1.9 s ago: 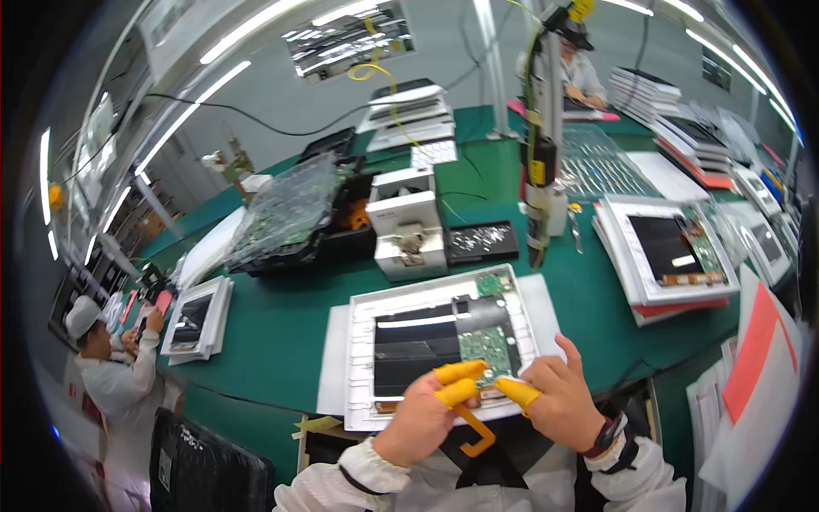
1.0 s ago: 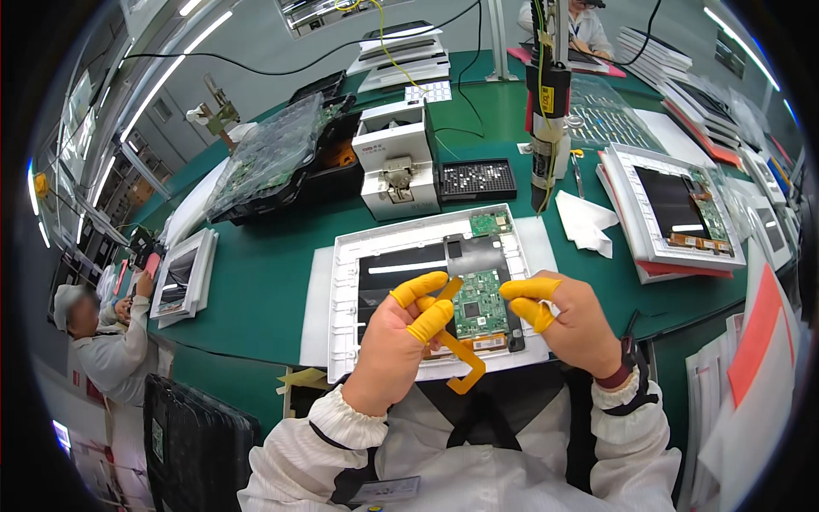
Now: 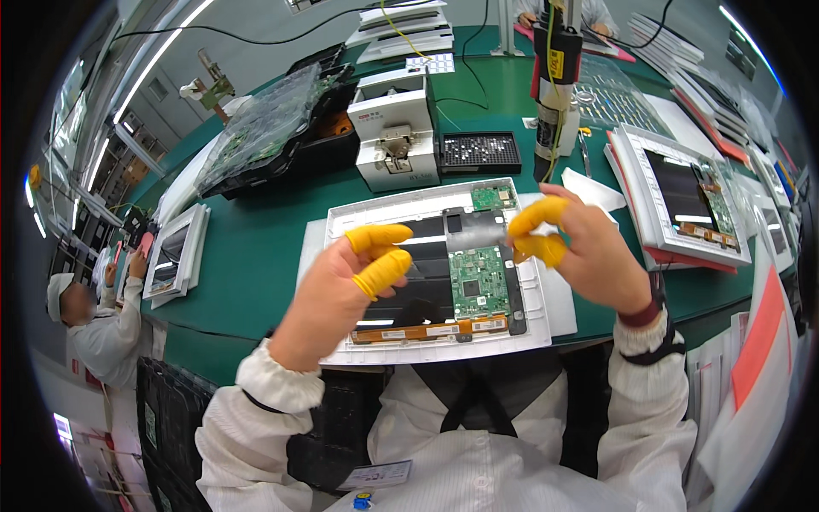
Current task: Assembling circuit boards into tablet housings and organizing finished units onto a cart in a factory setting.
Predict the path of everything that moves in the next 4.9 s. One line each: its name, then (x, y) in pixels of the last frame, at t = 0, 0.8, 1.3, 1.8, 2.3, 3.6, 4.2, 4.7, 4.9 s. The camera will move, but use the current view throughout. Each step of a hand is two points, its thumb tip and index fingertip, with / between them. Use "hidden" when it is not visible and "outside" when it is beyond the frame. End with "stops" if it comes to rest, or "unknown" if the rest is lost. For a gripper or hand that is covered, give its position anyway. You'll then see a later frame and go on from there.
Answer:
orange flex ribbon cable: (520, 250) (467, 235) (456, 240) (452, 244) (453, 245) (462, 246) stops
left hand: (402, 258)/(402, 237) (430, 229)/(427, 222) (437, 253)/(434, 252) (441, 255)/(430, 248) stops
right hand: (534, 244)/(520, 232) (481, 235)/(470, 227) (478, 233)/(465, 227) (474, 238)/(467, 234) (473, 241)/(466, 235) (488, 236)/(471, 236) (499, 233)/(479, 229) (505, 265)/(501, 266) (501, 269)/(496, 271)

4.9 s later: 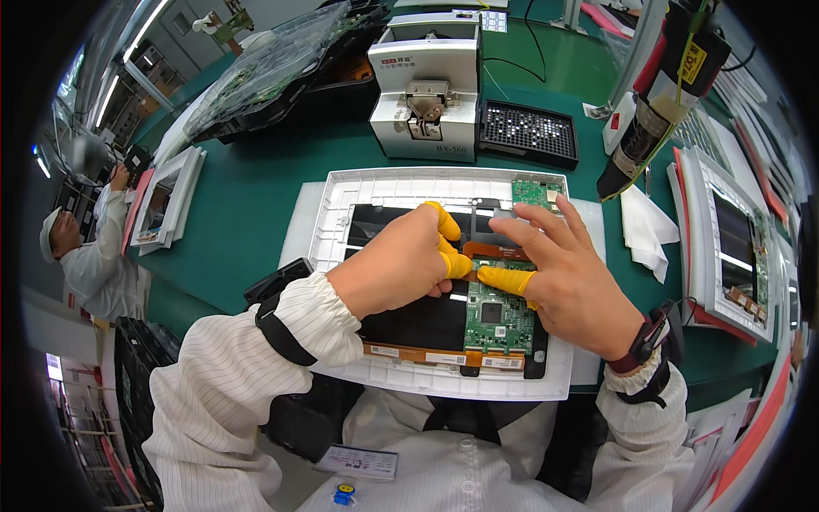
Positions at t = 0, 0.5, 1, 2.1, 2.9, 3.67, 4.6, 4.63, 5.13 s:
orange flex ribbon cable: (489, 251) (481, 250) (489, 252) (510, 253) stops
left hand: (464, 263)/(449, 247) (463, 260)/(451, 245) (467, 263)/(450, 248) (483, 227)/(496, 214) (462, 249)/(494, 223) (467, 254)/(489, 232) (468, 257)/(483, 239) stops
right hand: (531, 290)/(524, 290) (516, 299)/(509, 292) (523, 290)/(507, 283) (554, 268)/(550, 257) (547, 273)/(548, 266) stops

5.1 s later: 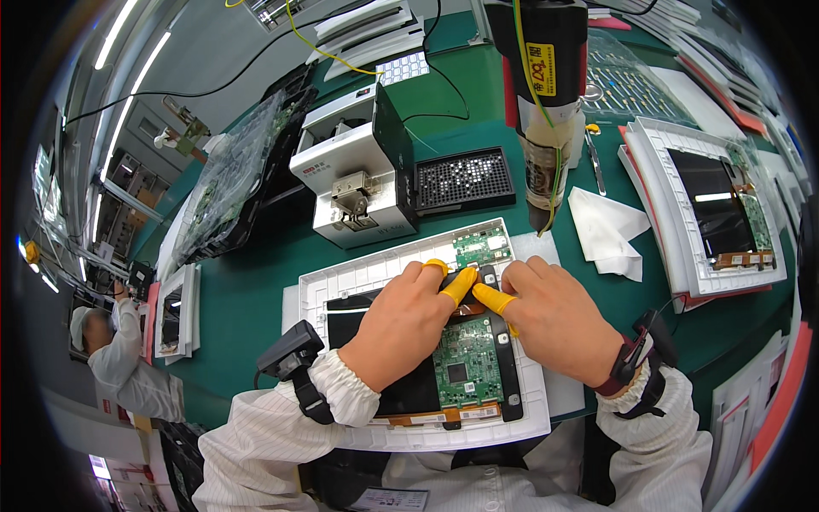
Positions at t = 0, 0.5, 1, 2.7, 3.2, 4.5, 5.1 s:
left hand: (434, 320)/(444, 301) (439, 314)/(448, 296) (438, 315)/(462, 285) (440, 313)/(458, 291) (438, 312)/(462, 282) (438, 313)/(459, 282) (439, 317)/(450, 301)

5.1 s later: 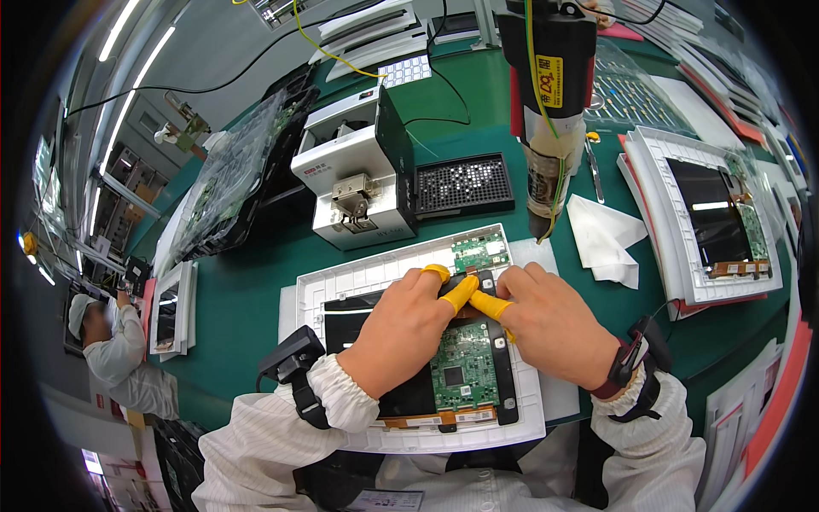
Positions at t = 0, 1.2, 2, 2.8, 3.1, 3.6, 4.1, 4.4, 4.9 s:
orange flex ribbon cable: (466, 312) (475, 307) (470, 308) (467, 311) (450, 327) (450, 327) (450, 327) (444, 368) (453, 370)
white tablet housing with circuit boards on a foam sheet: (415, 342) (415, 342) (415, 342) (415, 342) (415, 342) (415, 342) (415, 342) (416, 384) (422, 388)
left hand: (436, 320)/(448, 304) (448, 313)/(454, 301) (431, 313)/(449, 291) (397, 360)/(438, 325) (386, 364)/(418, 323) (276, 393)/(258, 365) (298, 398)/(275, 367) (299, 439)/(285, 407) (316, 460)/(317, 441)
right hand: (510, 322)/(503, 313) (511, 285)/(494, 274) (501, 284)/(491, 274) (495, 309)/(472, 290) (503, 303)/(478, 281) (590, 346)/(595, 328) (551, 404)/(577, 390) (567, 452)/(562, 430) (527, 453)/(507, 425)

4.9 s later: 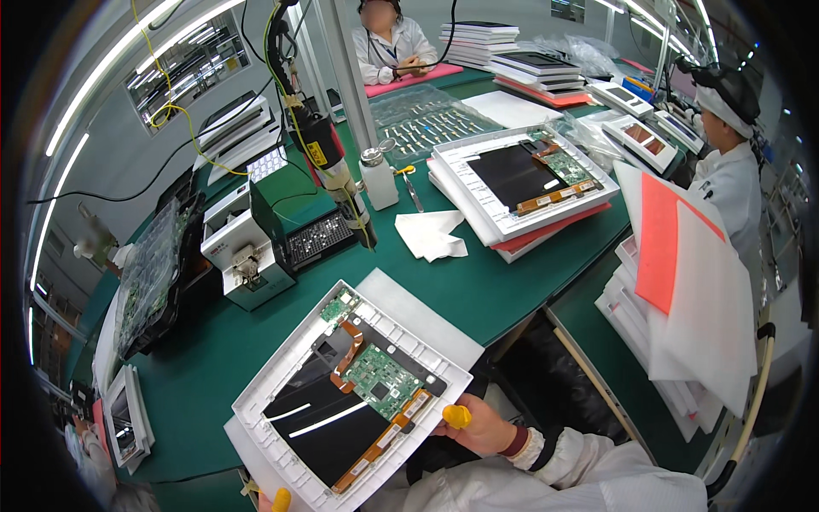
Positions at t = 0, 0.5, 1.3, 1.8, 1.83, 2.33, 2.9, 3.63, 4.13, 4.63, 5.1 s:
orange flex ribbon cable: (349, 357) (391, 372) (706, 135) (549, 85) (551, 91) (547, 129) stops
white tablet housing with circuit boards on a foam sheet: (346, 399) (392, 417) (669, 227) (532, 123) (532, 126) (525, 161) (529, 165) (521, 165) stops
bunch of white and red foam sheets: (688, 282) (688, 282) (688, 282) (688, 282) (688, 282) (688, 282) (688, 282) (688, 282) (688, 282) (700, 264) hidden
left hand: (288, 493)/(284, 478) outside/(309, 494) (541, 304)/(517, 254) (481, 161)/(467, 141) (482, 161)/(467, 143) (486, 186)/(469, 168) (471, 187)/(463, 186) unknown
right hand: (448, 409)/(423, 399) (484, 456)/(488, 401) (804, 259)/(776, 225) (623, 113)/(610, 110) (619, 116)/(605, 113) (602, 153)/(593, 156) (619, 138)/(622, 144) (675, 177)/(671, 164) (663, 351)/(681, 263) (687, 326)/(701, 285) unknown

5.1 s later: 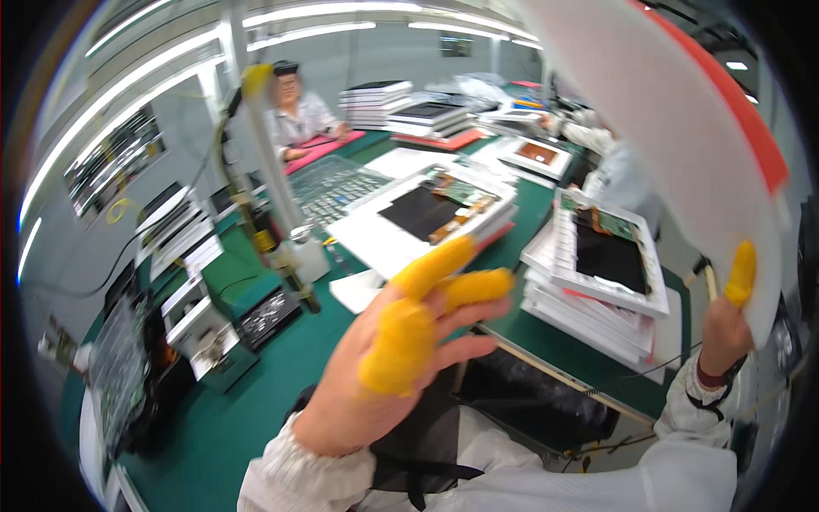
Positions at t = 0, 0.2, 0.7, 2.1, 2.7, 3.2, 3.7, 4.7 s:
bunch of white and red foam sheets: (678, 141) (441, 90) (56, 366) (84, 434) (84, 434) (84, 434) (84, 434) hidden
left hand: (418, 295)/(467, 256) (572, 320)/(530, 201) (111, 430)/(101, 412) unknown
right hand: (736, 275)/(748, 249) (591, 302)/(625, 277) (407, 403)/(416, 379) (356, 420)/(352, 411) (356, 417)/(349, 409) (355, 420)/(347, 414) (358, 418)/(350, 413) (370, 426)/(352, 421)

